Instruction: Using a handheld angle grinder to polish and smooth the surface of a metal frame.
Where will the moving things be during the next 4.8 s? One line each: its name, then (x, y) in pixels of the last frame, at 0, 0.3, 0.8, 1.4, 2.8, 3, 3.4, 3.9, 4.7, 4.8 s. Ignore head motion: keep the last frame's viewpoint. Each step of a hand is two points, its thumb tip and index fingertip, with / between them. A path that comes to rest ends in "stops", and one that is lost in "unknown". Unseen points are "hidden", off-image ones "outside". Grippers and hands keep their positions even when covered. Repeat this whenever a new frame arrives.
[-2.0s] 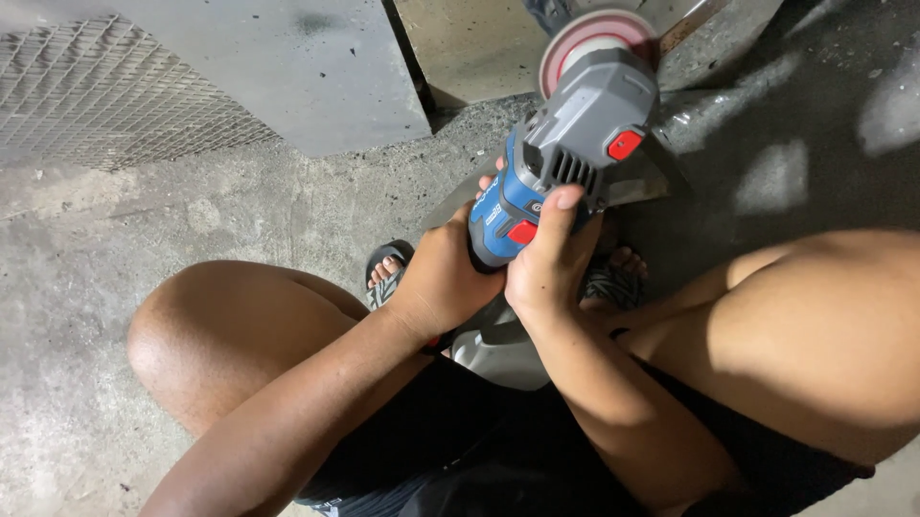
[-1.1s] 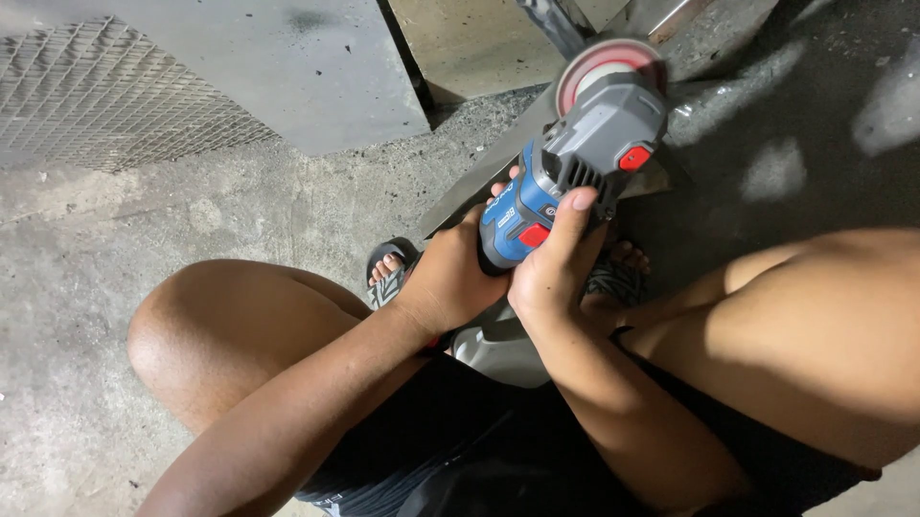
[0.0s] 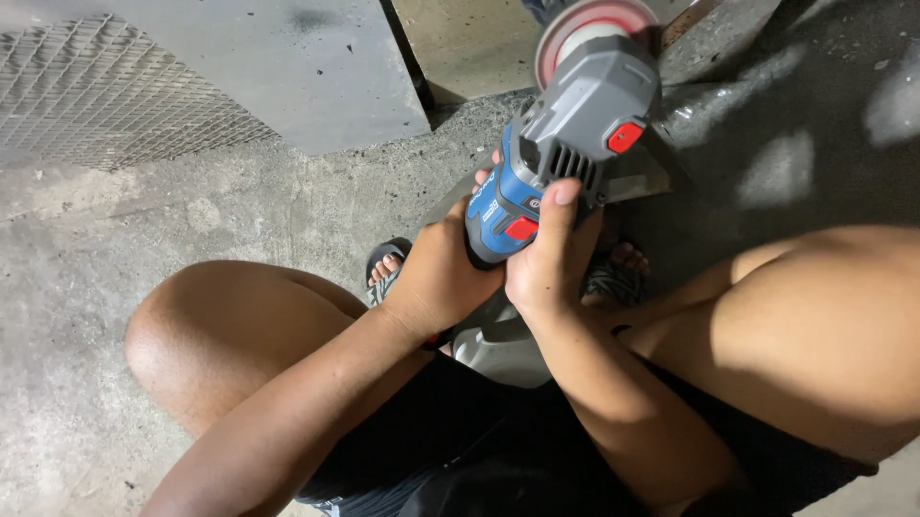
right hand: (565, 175)/(525, 139) (550, 175)/(533, 134) (574, 176)/(545, 142) (559, 167)/(542, 128) (555, 166)/(537, 124) (562, 160)/(530, 122) (541, 168)/(546, 123) (546, 174)/(535, 136) (563, 164)/(534, 129) (563, 169)/(535, 132)

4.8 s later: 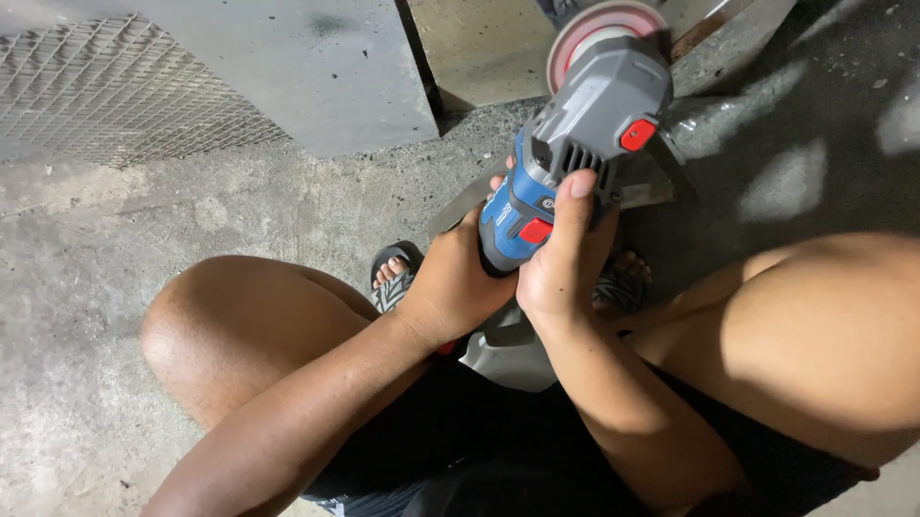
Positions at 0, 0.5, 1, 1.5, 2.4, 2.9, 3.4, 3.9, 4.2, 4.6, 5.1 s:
blue and grey angle grinder: (569, 149) (563, 141) (567, 150) (563, 141) (571, 154) (586, 182) (586, 193) (580, 183) (579, 180) (589, 184) (580, 180)
left hand: (528, 270)/(494, 215) (530, 266)/(492, 209) (533, 270)/(497, 216) (532, 266)/(492, 209) (524, 271)/(496, 217) (522, 285)/(508, 226) (516, 289)/(505, 238) (524, 286)/(506, 243) stops
right hand: (580, 173)/(552, 137) (568, 179)/(550, 129) (574, 172)/(548, 139) (567, 177)/(540, 131) (592, 176)/(548, 146) (550, 199)/(598, 171) (528, 201)/(588, 186) (522, 194)/(574, 174) (519, 190)/(580, 171) (536, 189)/(586, 173) (521, 188)/(579, 167)

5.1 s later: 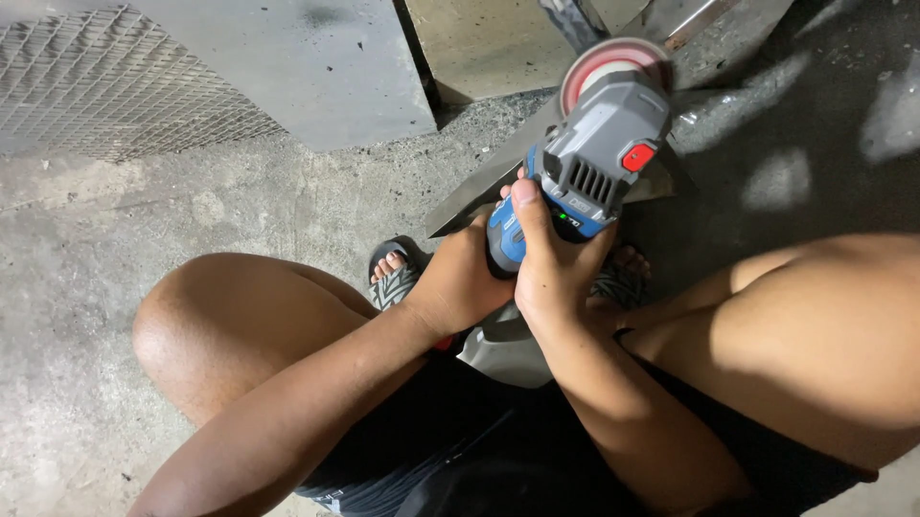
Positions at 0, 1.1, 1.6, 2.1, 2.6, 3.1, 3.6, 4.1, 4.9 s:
blue and grey angle grinder: (579, 169) (630, 209) (651, 184) (620, 199) (596, 169) (606, 187) (593, 195) (585, 190) (580, 187)
left hand: (528, 276)/(503, 227) (560, 288)/(551, 243) (594, 287)/(575, 248) (578, 282)/(560, 246) (565, 272)/(547, 216) (617, 313)/(618, 263) (609, 317)/(619, 274) (613, 310)/(617, 268) (607, 296)/(608, 232)
right hand: (519, 177)/(578, 156) outside unknown

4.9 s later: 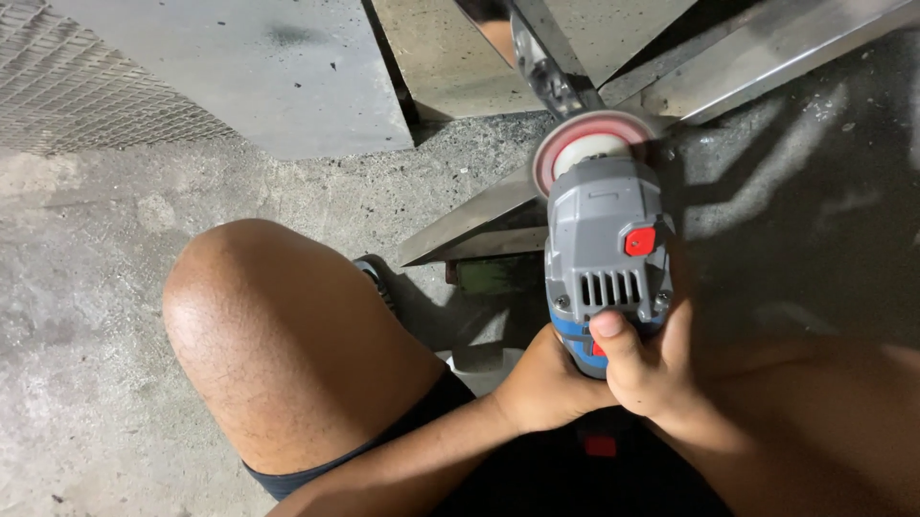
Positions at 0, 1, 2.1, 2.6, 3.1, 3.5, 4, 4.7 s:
blue and grey angle grinder: (607, 286) (605, 280) (606, 277) (604, 274) stops
left hand: (630, 393)/(627, 322) (631, 392)/(626, 334) (639, 391)/(627, 347) (640, 386)/(626, 342) stops
right hand: (601, 317)/(628, 232) (593, 313)/(617, 233) (587, 306)/(618, 226) (585, 303)/(619, 225) (591, 300)/(614, 215) (591, 305)/(611, 224) (593, 301)/(611, 216) (598, 301)/(615, 211)

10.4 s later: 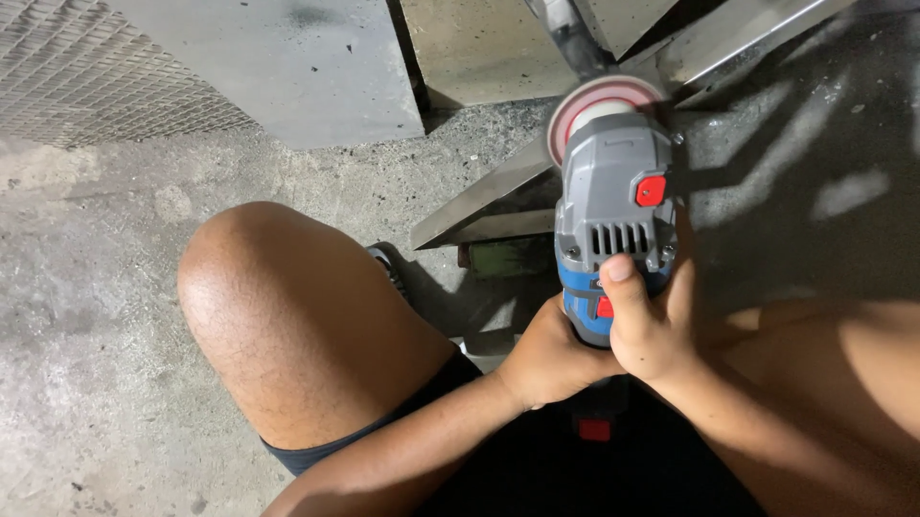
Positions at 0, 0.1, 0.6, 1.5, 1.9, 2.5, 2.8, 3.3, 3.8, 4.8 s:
blue and grey angle grinder: (615, 237) (613, 235) (619, 232) (611, 235) (601, 233) (602, 232) (603, 231) (598, 229) (597, 225) (590, 226)
left hand: (646, 365)/(628, 318) (646, 363)/(628, 317) (643, 359)/(627, 313) (644, 360)/(626, 317) (643, 357)/(626, 312) (639, 355)/(624, 310) (642, 359)/(625, 311) (635, 355)/(620, 309) (632, 350)/(616, 305) (628, 352)/(613, 306)
right hand: (615, 264)/(631, 191) (613, 262)/(632, 191) (619, 261)/(639, 182) (611, 263)/(632, 189) (590, 257)/(623, 181) (581, 255)/(632, 175) (580, 250)/(635, 177) (569, 251)/(627, 179) (589, 254)/(621, 172) (583, 255)/(622, 172)

